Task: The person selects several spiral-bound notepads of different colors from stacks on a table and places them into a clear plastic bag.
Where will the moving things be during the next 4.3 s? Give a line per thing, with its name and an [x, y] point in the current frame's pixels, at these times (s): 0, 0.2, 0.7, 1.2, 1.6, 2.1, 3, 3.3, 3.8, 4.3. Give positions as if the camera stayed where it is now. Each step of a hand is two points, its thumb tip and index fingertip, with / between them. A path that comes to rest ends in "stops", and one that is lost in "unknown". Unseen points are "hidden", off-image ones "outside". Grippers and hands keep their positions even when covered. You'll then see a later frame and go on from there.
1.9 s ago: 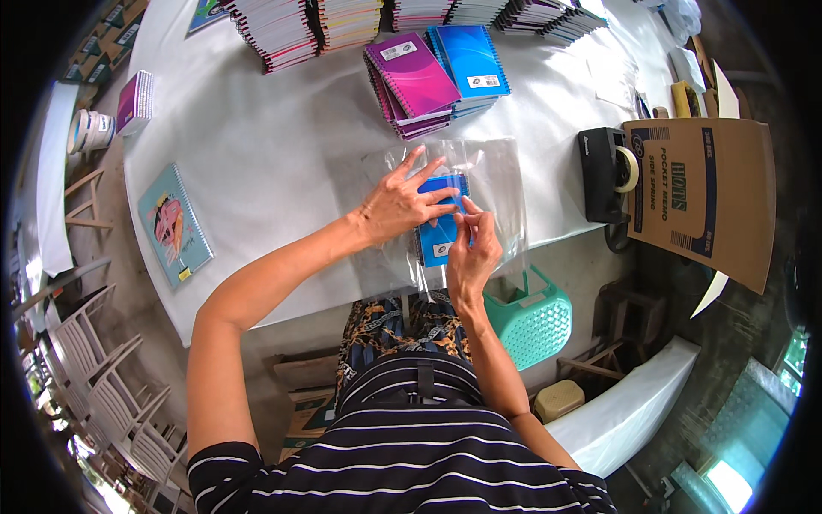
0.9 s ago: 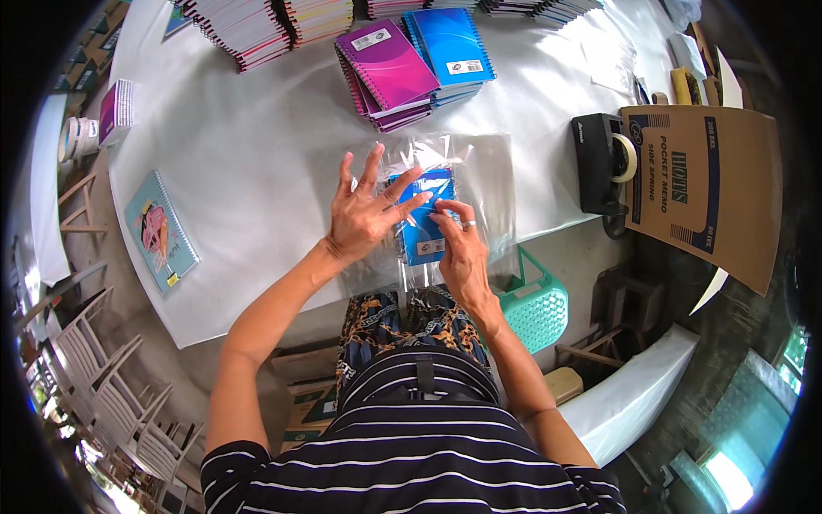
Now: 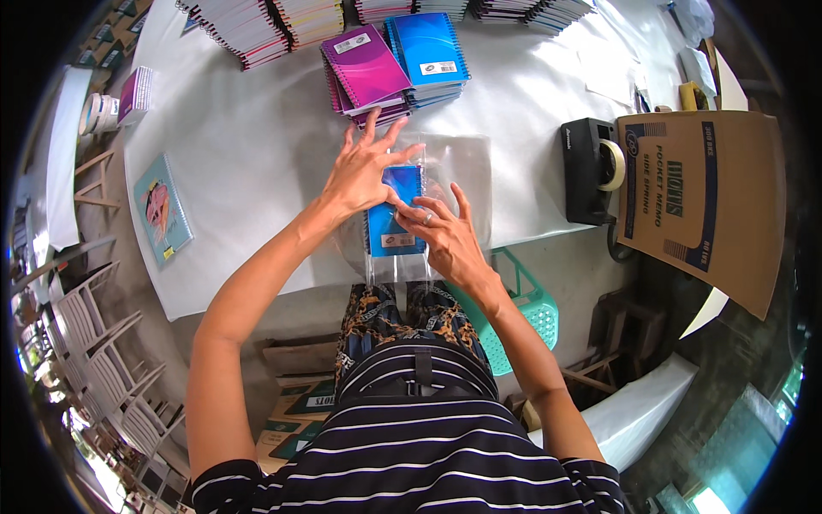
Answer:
bundle of spiral notepads in a clear plastic bag: [394, 212] [388, 212] [384, 207] [391, 209] [403, 213] [406, 212] [413, 201] stops
left hand: [391, 199]/[423, 150] [378, 183]/[428, 134] [376, 191]/[430, 124] [388, 194]/[426, 125] [400, 192]/[434, 121] [409, 211]/[393, 138] [396, 233]/[412, 202] [365, 245]/[343, 206] [395, 213]/[353, 155] [389, 247]/[379, 209]
right hand: [437, 237]/[399, 218] [560, 215]/[559, 206] [618, 211]/[607, 204] [568, 211]/[581, 215] [405, 209]/[420, 203] [408, 214]/[441, 195] [439, 218]/[453, 161] [440, 246]/[459, 192] [426, 240]/[438, 175] [434, 250]/[437, 198]

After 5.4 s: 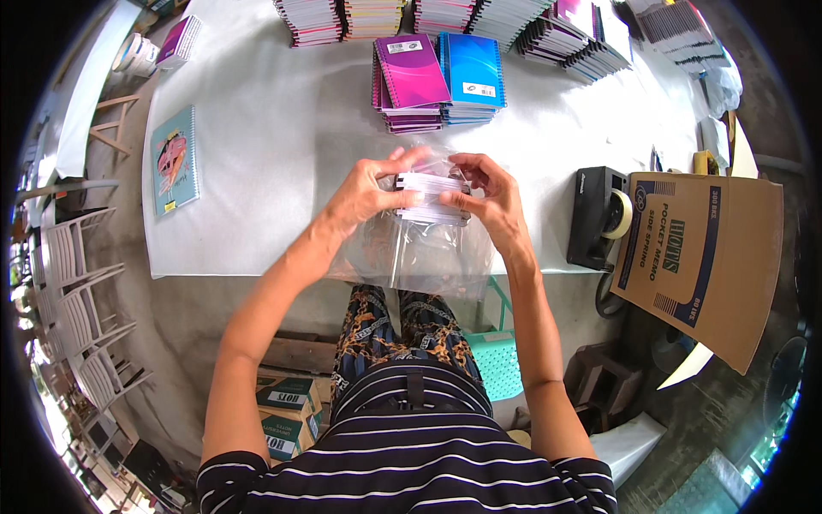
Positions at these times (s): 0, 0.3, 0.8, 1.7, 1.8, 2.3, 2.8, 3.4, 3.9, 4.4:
left hand: [420, 199]/[428, 164] [409, 215]/[432, 181] [390, 224]/[428, 197] [389, 225]/[432, 202] [396, 226]/[438, 202] [425, 228]/[452, 189] [437, 222]/[459, 134] [388, 168]/[384, 112] [380, 221]/[384, 185] [405, 216]/[427, 189]
right hand: [439, 197]/[450, 166] [439, 200]/[438, 191] [596, 238]/[598, 228] [525, 242]/[513, 251] [461, 223]/[450, 234] [427, 233]/[426, 241] [417, 248]/[399, 228] [464, 219]/[458, 195] [484, 228]/[495, 199] [452, 227]/[457, 196]

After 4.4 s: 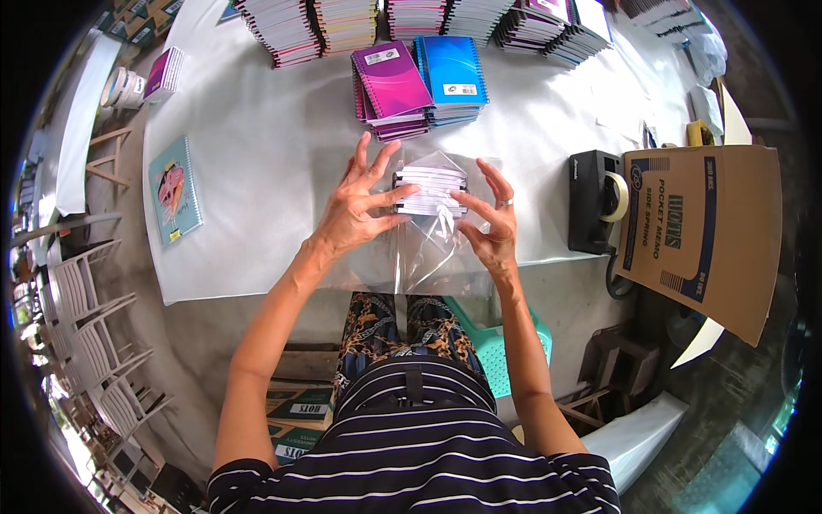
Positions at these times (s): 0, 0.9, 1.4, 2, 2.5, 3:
left hand: [402, 221]/[420, 193] [425, 191]/[427, 136] [411, 212]/[439, 171] [391, 209]/[432, 180] [391, 206]/[433, 179] [407, 211]/[439, 182]
right hand: [449, 227]/[450, 197] [439, 198]/[451, 179] [442, 195]/[440, 184] [612, 241]/[610, 242] [598, 264]/[599, 261] [429, 214]/[425, 226]

